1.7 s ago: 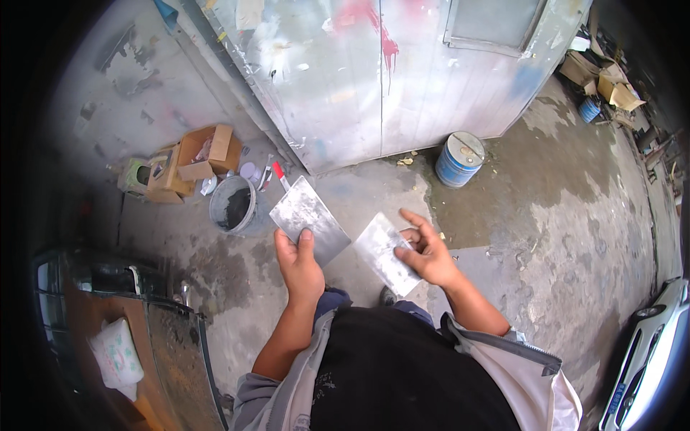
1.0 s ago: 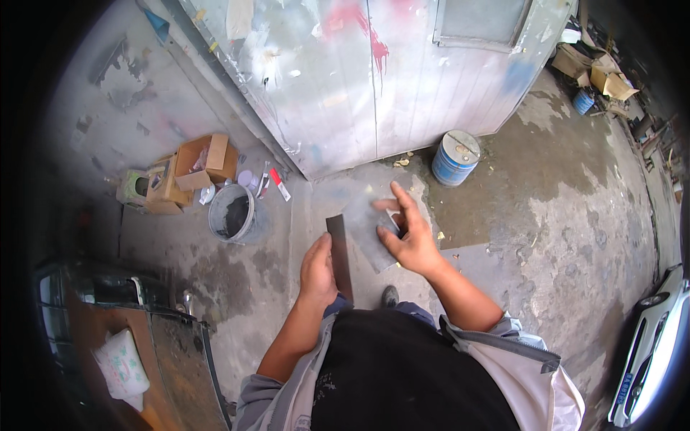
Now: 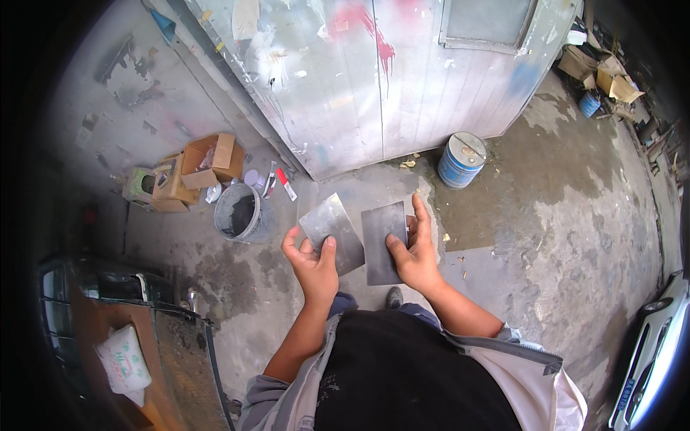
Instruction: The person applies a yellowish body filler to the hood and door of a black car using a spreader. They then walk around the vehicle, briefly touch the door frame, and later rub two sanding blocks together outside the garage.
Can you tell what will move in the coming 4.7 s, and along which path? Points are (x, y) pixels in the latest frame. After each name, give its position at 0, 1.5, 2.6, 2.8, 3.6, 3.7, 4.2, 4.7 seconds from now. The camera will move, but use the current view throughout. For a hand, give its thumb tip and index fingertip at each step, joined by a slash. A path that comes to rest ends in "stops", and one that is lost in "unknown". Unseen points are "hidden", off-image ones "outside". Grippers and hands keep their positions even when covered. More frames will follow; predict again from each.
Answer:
larger dark metal spreader: (385, 244) (368, 234) (370, 223) (383, 258) (372, 230) (378, 227) (360, 225) (352, 239)
smaller mottled metal spreader: (332, 234) (325, 236) (332, 246) (334, 251) (354, 270) (352, 267) (343, 269) (334, 272)
left hand: (330, 241)/(301, 226) (333, 241)/(328, 221) (331, 237)/(335, 228) (318, 235)/(330, 228) (349, 249)/(357, 235) (346, 254)/(357, 239) (332, 261)/(355, 244) (333, 262)/(349, 243)
right hand: (390, 240)/(414, 198) (375, 230)/(383, 195) (382, 223)/(390, 184) (382, 243)/(382, 202) (382, 229)/(383, 190) (383, 227)/(383, 188) (368, 234)/(352, 197) (364, 245)/(350, 209)

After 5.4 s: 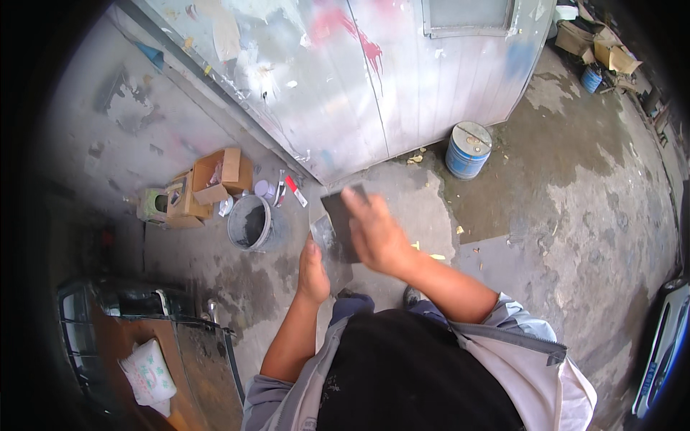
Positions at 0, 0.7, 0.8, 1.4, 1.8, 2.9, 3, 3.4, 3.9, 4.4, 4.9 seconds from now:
larger dark metal spreader: (346, 222) (340, 248) (347, 227) (381, 243) (390, 189) (354, 228) (334, 240) (339, 227) (335, 253) (357, 220) (346, 225)
smaller mottled metal spreader: (327, 240) (320, 237) (327, 253) (329, 247) (332, 257) (340, 269) (338, 278) (339, 272) (332, 273) (332, 268) (317, 269)
left hand: (305, 238)/(333, 217) (299, 241)/(324, 223) (315, 244)/(333, 228) (315, 239)/(325, 225) (322, 249)/(326, 236) (322, 256)/(336, 235) (322, 257)/(334, 235) (313, 251)/(337, 236) (301, 247)/(332, 231) (315, 254)/(336, 244) (298, 253)/(325, 251)
right hand: (356, 239)/(340, 206) (352, 244)/(343, 210) (360, 227)/(356, 191) (383, 235)/(393, 195) (391, 181)/(410, 144) (360, 228)/(357, 188) (353, 235)/(342, 197) (350, 248)/(333, 209) (354, 249)/(341, 215) (364, 215)/(366, 174) (342, 216)/(328, 178)

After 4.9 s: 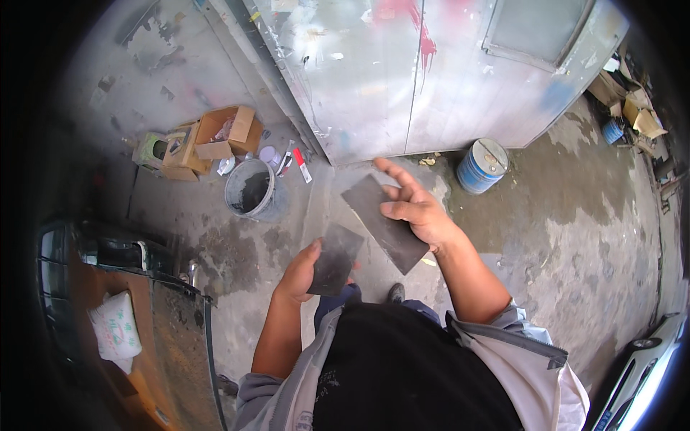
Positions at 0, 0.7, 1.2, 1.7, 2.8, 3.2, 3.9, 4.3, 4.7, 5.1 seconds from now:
larger dark metal spreader: (385, 223) (391, 241) (372, 219) (382, 187) (323, 206) (283, 232) (299, 327) (305, 351) (304, 385) (311, 430)
smaller mottled metal spreader: (334, 260) (270, 196) (249, 198) (279, 157) (247, 242) (227, 288) (242, 358) outside outside outside
left hand: (318, 239)/(345, 242) (265, 191)/(266, 182) (247, 188)/(253, 179) (278, 153)/(279, 145) (237, 213)/(243, 215) (206, 270)/(218, 274) (224, 350)/(233, 351) (261, 430)/(269, 427) outside outside
right hand: (385, 213)/(374, 167) (340, 214)/(322, 188) (285, 181)/(295, 151) (329, 133)/(343, 105) (244, 193)/(227, 177) (203, 237)/(190, 217) (205, 353)/(191, 351) (246, 422)/(232, 425) outside outside

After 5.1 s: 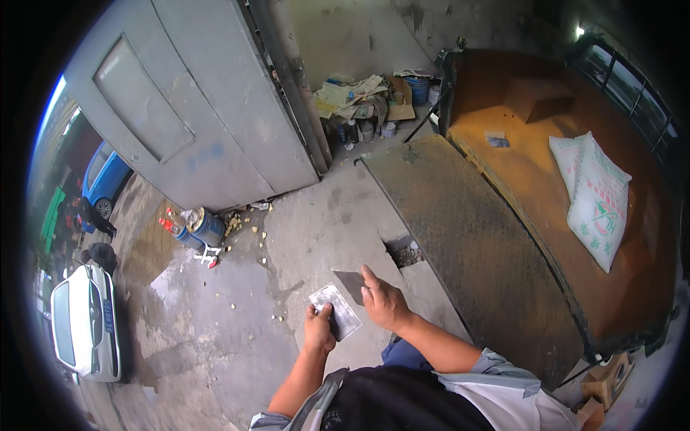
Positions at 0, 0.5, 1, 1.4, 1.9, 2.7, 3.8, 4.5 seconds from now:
larger dark metal spreader: (353, 287) (380, 236) (376, 235) (360, 197) (353, 192) (338, 117) (338, 117) hidden
smaller mottled metal spreader: (335, 311) (314, 224) (297, 160) (310, 134) (328, 113) hidden hidden hidden
left hand: (328, 303)/(325, 300) (309, 215)/(307, 207) (294, 153)/(294, 150) (304, 128)/(307, 130) (331, 112)/(333, 112) (328, 89)/(329, 93) (363, 98)/(363, 98) (373, 102)/(372, 105)
right hand: (363, 293)/(364, 268) (357, 188)/(367, 167) (338, 159)/(345, 145) (338, 112)/(346, 107) (341, 110)/(353, 105) (373, 130)/(381, 134) (402, 121)/(406, 124) (406, 131)/(411, 137)

